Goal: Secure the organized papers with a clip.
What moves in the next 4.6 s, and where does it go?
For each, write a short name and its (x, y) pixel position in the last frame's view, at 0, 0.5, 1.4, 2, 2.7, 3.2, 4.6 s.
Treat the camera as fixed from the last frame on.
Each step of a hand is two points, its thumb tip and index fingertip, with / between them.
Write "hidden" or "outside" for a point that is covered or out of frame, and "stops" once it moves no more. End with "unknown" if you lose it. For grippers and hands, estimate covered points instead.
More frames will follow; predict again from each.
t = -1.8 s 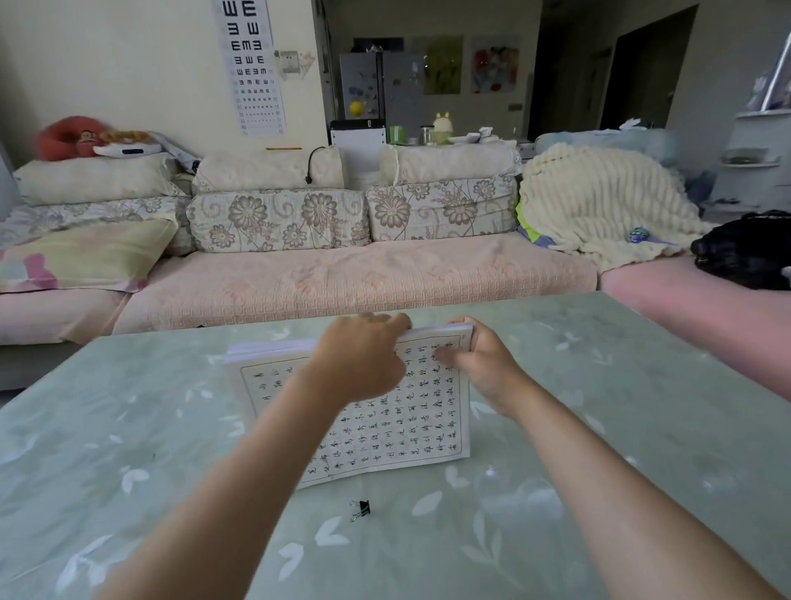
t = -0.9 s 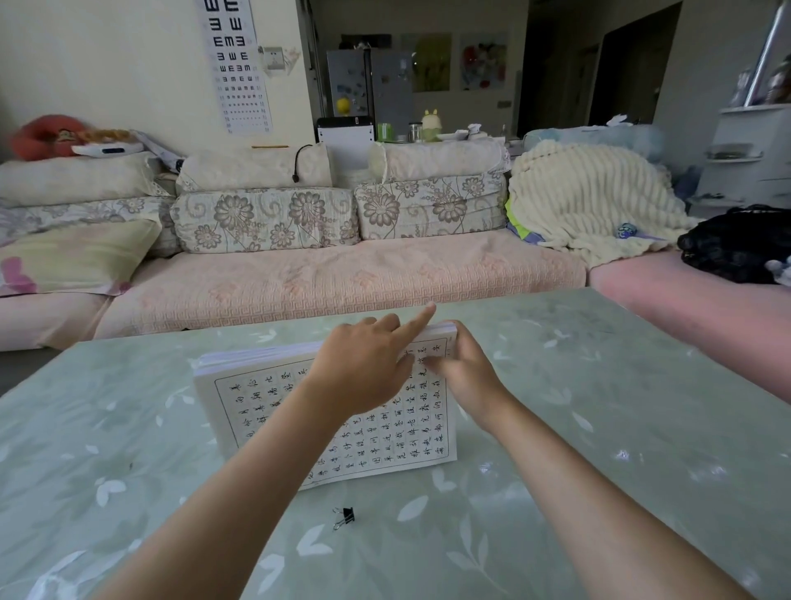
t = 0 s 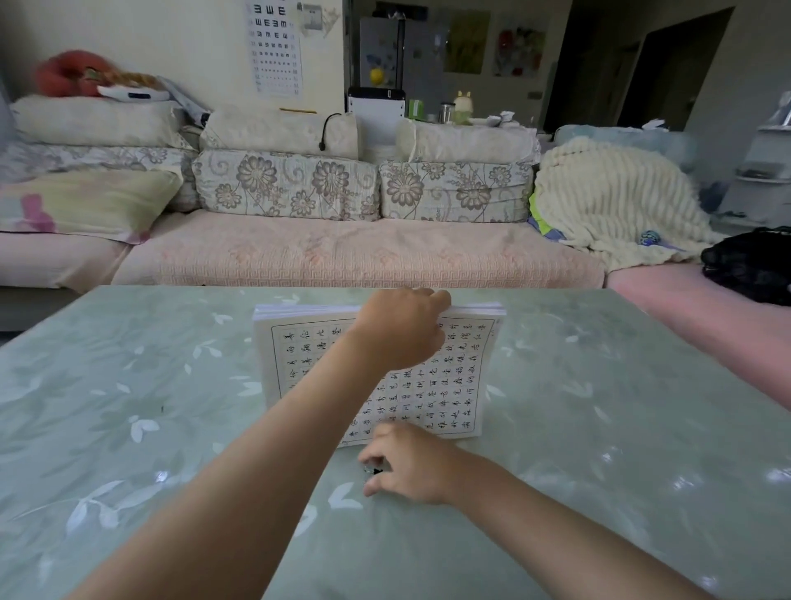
black binder clip: (377, 469) (471, 329) (473, 326) (483, 302) (472, 303) (479, 301) (475, 311)
left hand: (439, 313)/(437, 301) (443, 318)/(438, 307) (443, 318)/(437, 309) (457, 310)/(456, 305) stops
right hand: (361, 489)/(363, 464) (470, 344)/(465, 324) (470, 338)/(467, 322) (484, 306)/(482, 294) (475, 303)/(475, 306) (478, 295)/(471, 291) (468, 297)/(464, 298)

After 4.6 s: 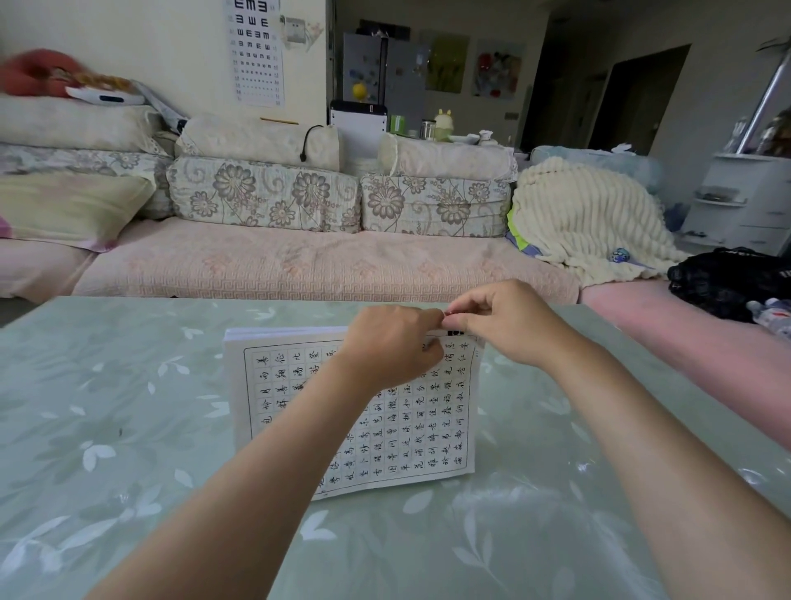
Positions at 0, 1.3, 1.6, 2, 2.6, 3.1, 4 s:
black binder clip: (454, 332) (443, 325) (438, 321) (444, 327) (441, 324) (447, 324) (440, 329)
right hand: (447, 317)/(443, 318) (448, 311)/(441, 310) (439, 324)/(440, 312) (440, 340)/(438, 322) (441, 309)/(437, 307) (444, 314)/(440, 306) (444, 319)/(441, 314)

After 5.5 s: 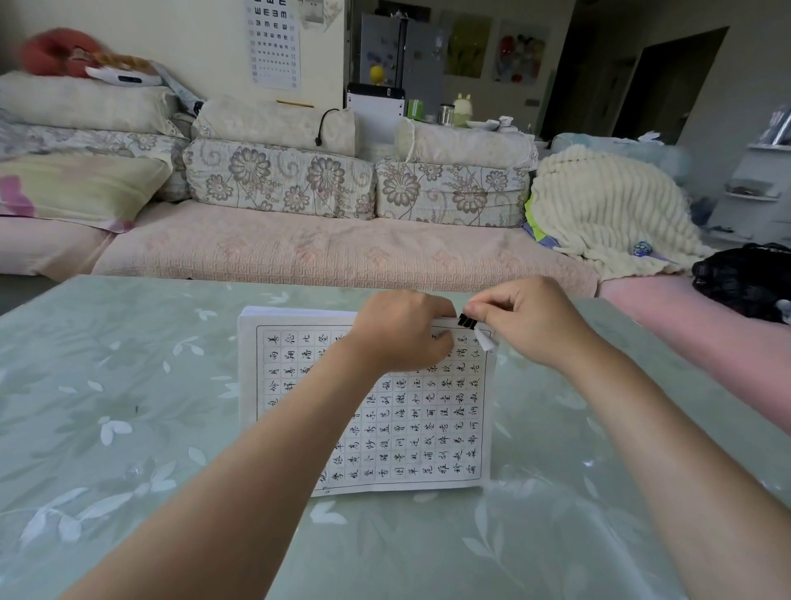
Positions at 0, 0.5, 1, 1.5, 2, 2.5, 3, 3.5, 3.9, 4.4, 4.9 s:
black binder clip: (467, 320) (464, 315) (475, 320) (466, 321) (453, 319) (457, 319) (469, 323) (475, 324) (485, 335) (485, 337) hidden
left hand: (449, 325)/(452, 319) (445, 321)/(442, 317) (487, 303)/(481, 305) (469, 303)/(467, 311) (461, 304)/(454, 313) (438, 342)/(433, 331) (438, 334)/(430, 328) (440, 336)/(437, 325) (451, 341)/(448, 332) (449, 336)/(451, 327) (369, 340)/(372, 322)
right hand: (466, 307)/(459, 308) (470, 332)/(469, 315) (473, 330)/(472, 319) (471, 334)/(469, 324) (469, 324)/(465, 322) (469, 316)/(464, 310) (466, 312)/(460, 306) (472, 304)/(462, 303) (471, 316)/(466, 327) (450, 357)/(503, 362) (436, 331)/(419, 298)

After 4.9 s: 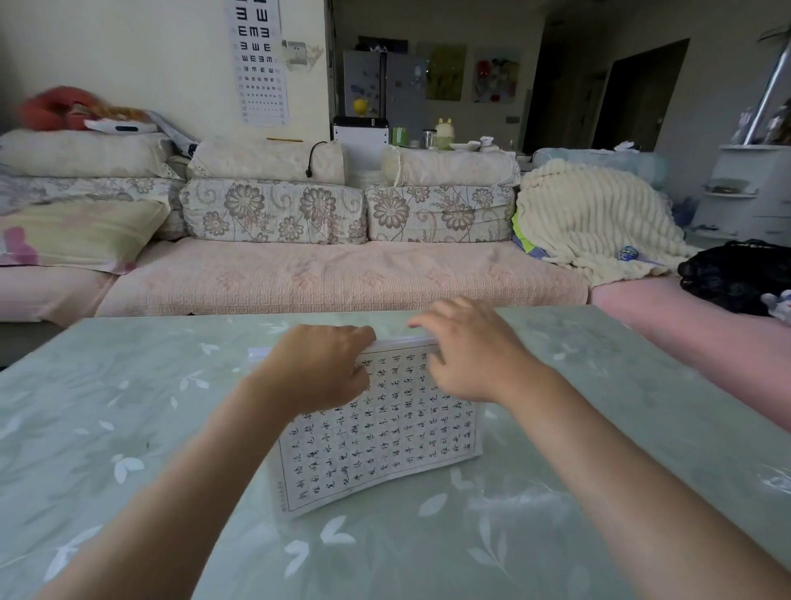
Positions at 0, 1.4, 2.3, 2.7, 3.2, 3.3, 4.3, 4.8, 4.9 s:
stack of calligraphy practice papers: (373, 418) (398, 463) (366, 458) (375, 461) (370, 451) (366, 446) (342, 384) (346, 389) (350, 410)
black binder clip: hidden (451, 384) (430, 387) (422, 388) (419, 383) (423, 375) (459, 358) (416, 363) (408, 364)
black binder clip: hidden hidden (303, 382) (349, 402) hidden hidden hidden hidden hidden
left hand: (364, 363)/(366, 346) (282, 389)/(292, 378) (298, 386)/(294, 357) (308, 426)/(288, 404) (306, 415)/(314, 397) (306, 404)/(314, 383) (290, 345)/(307, 328) (284, 355)/(269, 329) (285, 367)/(275, 345)
right hand: (425, 350)/(408, 320) (369, 395)/(378, 405) (304, 379)/(304, 386) (362, 399)/(340, 412) (341, 402)/(340, 389) (347, 391)/(348, 375) (331, 333)/(330, 336) (363, 325)/(368, 315) (364, 334)/(362, 319)

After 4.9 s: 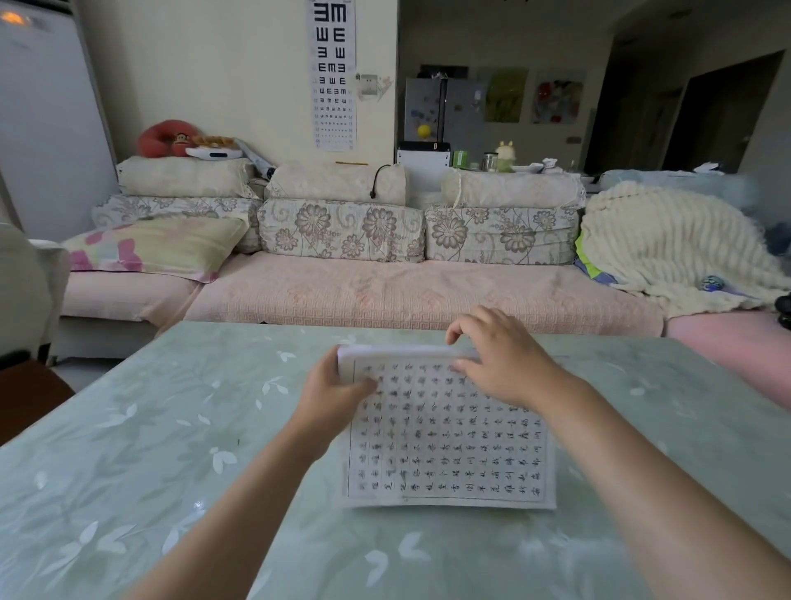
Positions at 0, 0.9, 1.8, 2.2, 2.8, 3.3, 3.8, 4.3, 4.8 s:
stack of calligraphy practice papers: (445, 428) (389, 453) (386, 456) (378, 464) (414, 366) (427, 405) (421, 407) (409, 410) (416, 417)
black binder clip: (492, 387) (425, 389) (428, 393) (428, 389) (500, 310) (508, 344) (511, 352) (504, 352) (510, 357)
left hand: (376, 380)/(366, 359) (319, 413)/(316, 393) (316, 420)/(307, 404) (325, 438)/(294, 405) (341, 345)/(331, 334) (342, 333)/(336, 330) (289, 345)/(306, 341) (279, 435)/(287, 435) (340, 465)/(320, 467)
right hand: (451, 355)/(449, 340) (394, 514)/(429, 500) (424, 438)/(456, 426) (447, 437)/(443, 437) (485, 366)/(489, 340) (510, 357)/(528, 312) (377, 356)/(371, 351) (376, 358)/(370, 345) (374, 362)/(370, 350)

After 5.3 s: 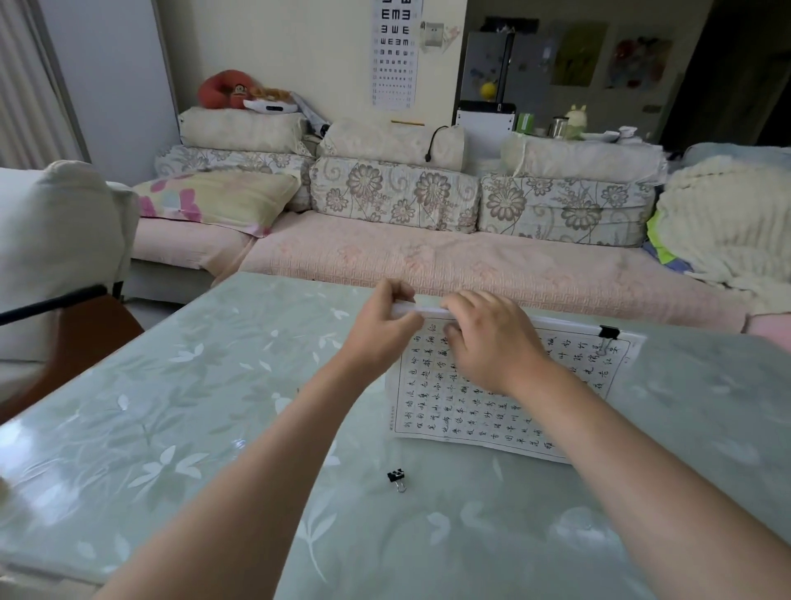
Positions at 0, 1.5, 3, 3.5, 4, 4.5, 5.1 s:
stack of calligraphy practice papers: (501, 386) (497, 386) (496, 383) (495, 384) (495, 390) (500, 395) (517, 389)
black binder clip: (395, 476) (434, 308) (435, 312) (435, 309) (438, 315) stops
left hand: (416, 317)/(414, 299) (427, 315)/(425, 309) (419, 309)/(423, 312) (419, 311)/(422, 310) (419, 315)/(425, 315) (419, 313)/(425, 314) (535, 336)/(525, 321)
right hand: (448, 324)/(445, 314) (427, 327)/(433, 310) (430, 300)/(425, 296) (441, 279)/(430, 283) (426, 302)/(427, 304) (420, 343)/(432, 329) (524, 342)/(538, 331)

